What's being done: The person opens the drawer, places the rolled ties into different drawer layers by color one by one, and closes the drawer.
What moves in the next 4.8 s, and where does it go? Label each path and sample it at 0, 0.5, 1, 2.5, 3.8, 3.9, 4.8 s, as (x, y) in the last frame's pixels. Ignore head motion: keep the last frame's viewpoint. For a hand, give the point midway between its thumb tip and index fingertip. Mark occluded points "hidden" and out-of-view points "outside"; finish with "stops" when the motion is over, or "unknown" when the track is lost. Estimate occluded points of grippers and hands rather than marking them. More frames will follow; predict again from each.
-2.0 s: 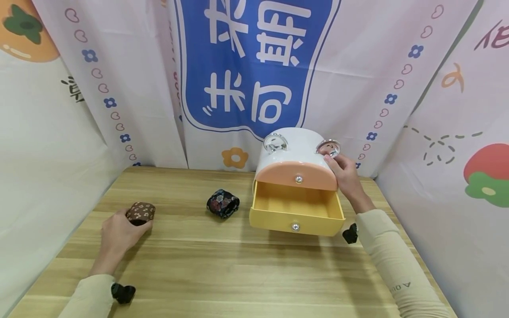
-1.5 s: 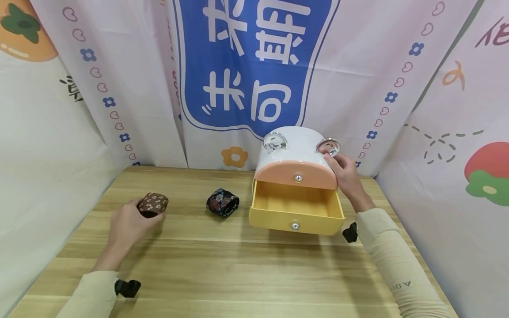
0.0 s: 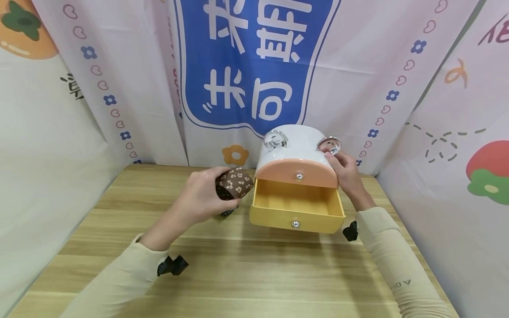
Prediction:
brown floral rolled tie: (235, 184) (260, 184) (273, 185) (292, 194) (299, 201) (298, 201) (290, 202)
left hand: (229, 186) (254, 185) (268, 186) (283, 202) (289, 206) (289, 205) (275, 203)

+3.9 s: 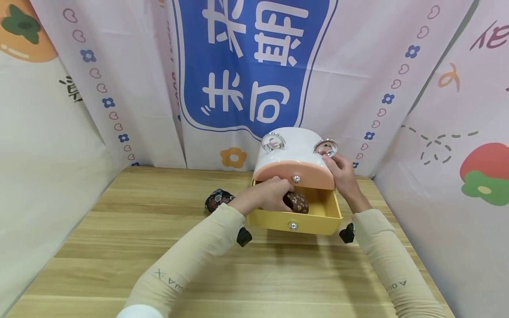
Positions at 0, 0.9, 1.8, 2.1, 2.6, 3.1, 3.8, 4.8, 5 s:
yellow drawer: (294, 221) (294, 221) (294, 221) (294, 221) (294, 221) (294, 221) (294, 221) (293, 210) (294, 208)
left hand: (286, 207) (273, 204) (270, 214) (272, 231) (276, 245) (284, 237) (279, 235) (277, 223) (277, 220)

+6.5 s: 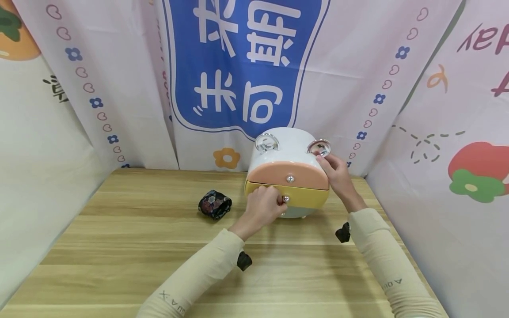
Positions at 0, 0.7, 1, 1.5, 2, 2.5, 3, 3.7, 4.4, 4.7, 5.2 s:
left hand: (272, 206) (272, 205) (271, 209) (271, 222) (271, 221) (272, 219) stops

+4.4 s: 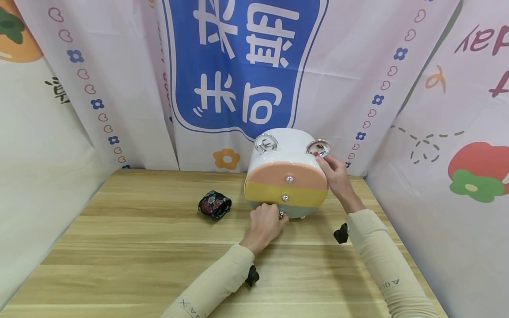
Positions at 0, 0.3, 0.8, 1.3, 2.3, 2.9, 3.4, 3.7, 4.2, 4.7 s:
gray-green drawer: (286, 212) (287, 212) (286, 212) (287, 211) (284, 217) (284, 221) (284, 225) (284, 227) stops
left hand: (272, 218) (273, 218) (273, 218) (273, 218) (272, 226) (272, 231) (272, 236) (273, 239) (274, 244) (265, 246)

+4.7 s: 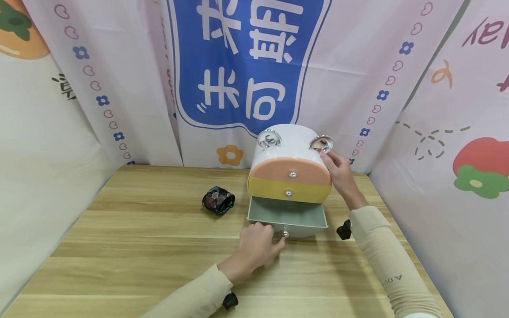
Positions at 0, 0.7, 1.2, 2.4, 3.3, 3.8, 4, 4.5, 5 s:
black patterned rolled tie: (218, 201) (218, 201) (219, 201) (219, 200) (221, 196) (221, 196) (221, 196) (231, 198) (251, 201)
left hand: (268, 242) (224, 229) (207, 209) (208, 203) (209, 196) (208, 196) (209, 196) (220, 199) (240, 205)

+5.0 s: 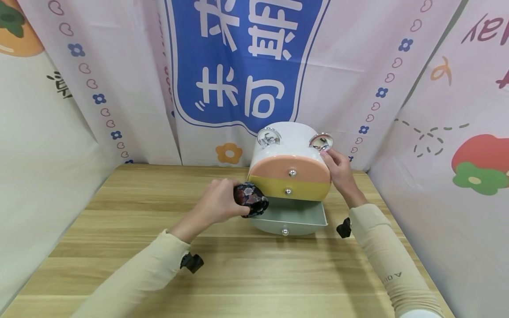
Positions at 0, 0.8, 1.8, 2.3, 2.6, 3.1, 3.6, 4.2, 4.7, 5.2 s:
black patterned rolled tie: (251, 200) (271, 205) (278, 208) (280, 208) (281, 209) (282, 209) (283, 210) (288, 211) stops
left hand: (239, 204) (258, 207) (264, 209) (266, 210) (267, 210) (269, 210) (270, 211) (276, 215) (278, 216) (272, 213)

